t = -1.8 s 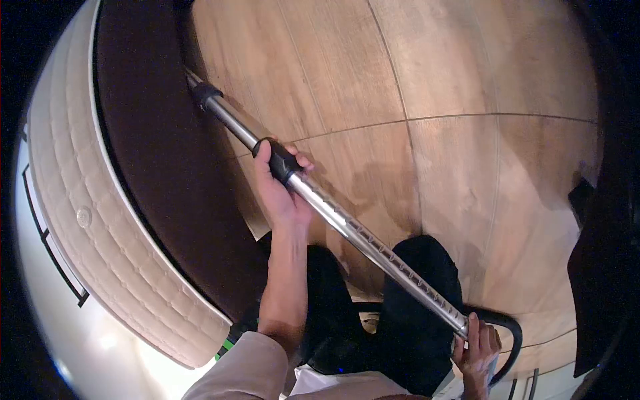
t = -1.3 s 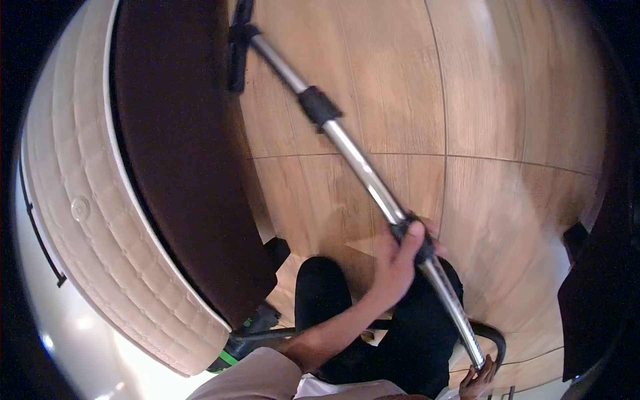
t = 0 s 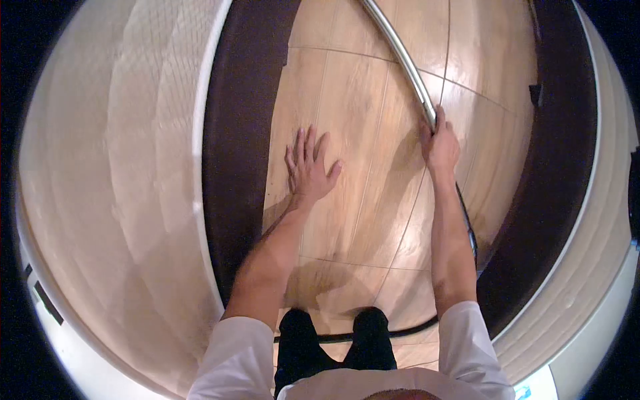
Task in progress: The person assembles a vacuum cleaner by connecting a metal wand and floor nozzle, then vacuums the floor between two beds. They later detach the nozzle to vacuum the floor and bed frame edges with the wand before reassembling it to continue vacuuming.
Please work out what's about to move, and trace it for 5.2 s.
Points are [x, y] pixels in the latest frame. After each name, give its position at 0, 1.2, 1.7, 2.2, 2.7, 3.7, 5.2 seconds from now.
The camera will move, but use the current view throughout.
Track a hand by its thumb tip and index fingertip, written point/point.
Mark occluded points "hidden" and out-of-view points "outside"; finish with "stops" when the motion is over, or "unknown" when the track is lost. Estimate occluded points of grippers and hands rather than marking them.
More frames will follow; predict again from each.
metal vacuum wand with floor nozzle: [392, 42] [377, 13] [398, 20] [398, 36] [405, 19] [418, 12] [364, 20]
black vacuum hose with handle: [462, 205] [458, 127] [464, 140] [458, 134] [469, 161] [483, 133] [466, 162]
left hand: [340, 162]/[325, 133] [335, 156]/[325, 127] [340, 144]/[329, 117] [376, 38]/[356, 15] [379, 31]/[365, 17] [423, 39]/[432, 60] [368, 32]/[362, 0]
right hand: [424, 129]/[438, 113] [418, 90]/[440, 76] [424, 94]/[453, 77] [448, 128]/[461, 115] [464, 190]/[482, 181] [476, 120]/[469, 109] [462, 162]/[460, 153]

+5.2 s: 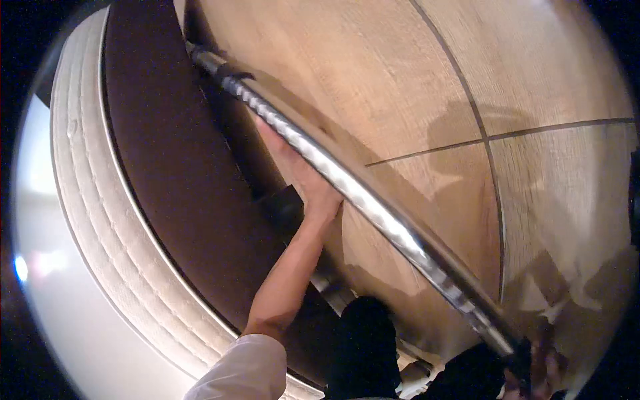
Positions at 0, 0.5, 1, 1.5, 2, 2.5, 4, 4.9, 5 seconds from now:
metal vacuum wand with floor nozzle: [295, 138] [285, 57] [260, 152] [255, 95] [326, 35] [356, 87] [327, 340] [308, 297] [314, 291]
black vacuum hose with handle: [525, 370] [547, 350] outside outside outside outside outside [475, 399] [476, 397]
left hand: [328, 132]/[261, 119] [316, 132]/[283, 101] [321, 137]/[294, 109] [326, 133]/[305, 109] [572, 188]/[544, 184] [548, 300]/[545, 295] [461, 373]/[438, 387] [424, 336]/[401, 369] [428, 331]/[403, 365]
right hand: [512, 373]/[539, 336] [531, 348]/[563, 300] outside/[489, 388] outside/[564, 379] outside outside outside outside outside/[477, 399]

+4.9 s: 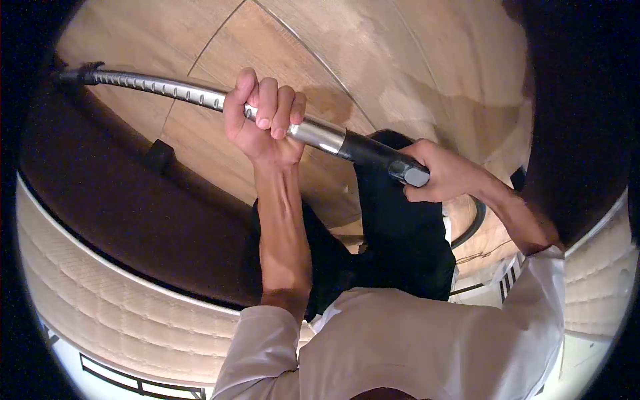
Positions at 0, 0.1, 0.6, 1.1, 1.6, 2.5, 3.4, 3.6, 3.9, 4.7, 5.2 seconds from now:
metal vacuum wand with floor nozzle: [165, 87] [168, 85] [168, 77] [143, 54] [102, 68] [150, 39] [114, 44] [209, 8] [250, 32] [261, 100] [154, 20]
black vacuum hose with handle: [398, 165] [397, 163] [395, 150] [386, 114] [282, 95] [430, 131] [334, 75] [468, 118] [478, 116] [492, 110] [394, 49]
left hand: [243, 75]/[246, 103] [244, 73]/[247, 101] [244, 64]/[252, 88] [247, 68]/[238, 53] [247, 69]/[211, 59] [211, 81]/[192, 71] [190, 75]/[180, 69] [138, 44]/[123, 46] [141, 32]/[118, 37] [147, 18]/[131, 25] [151, 32]/[125, 42]
right hand: [407, 194]/[399, 175] [404, 187]/[400, 165] [402, 175]/[392, 138] [356, 114]/[355, 90] [245, 102]/[264, 79] [403, 123]/[415, 94] [304, 75]/[326, 46] [438, 108]/[449, 84] [467, 111]/[472, 93] [473, 103]/[483, 92] [359, 51]/[375, 25]

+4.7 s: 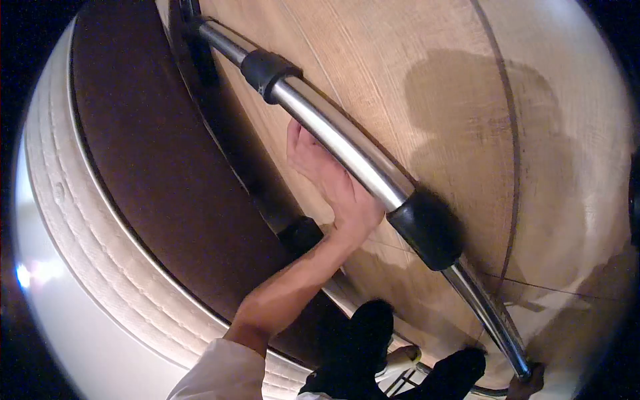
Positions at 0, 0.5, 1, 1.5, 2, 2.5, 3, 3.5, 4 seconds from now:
metal vacuum wand with floor nozzle: [415, 215] [354, 85] [242, 156] [252, 132] [245, 165] hidden hidden hidden hidden
black vacuum hose with handle: [526, 378] [508, 352] [443, 294] [480, 336] [354, 210] [447, 372] hidden hidden hidden
left hand: [356, 140]/[321, 115] [355, 172]/[306, 150] [408, 259]/[385, 240] [430, 294]/[424, 288] [436, 285]/[437, 274] [527, 339]/[536, 336] [495, 347]/[505, 344] [491, 353]/[501, 348] [516, 339]/[525, 332]
right hand: [524, 365]/[539, 359] [495, 334]/[524, 322] [404, 282]/[448, 258] [444, 321]/[503, 296] [321, 208]/[351, 179] [564, 302]/[612, 266] [555, 316]/[603, 296] [556, 318]/[595, 295] [585, 314]/[612, 290]

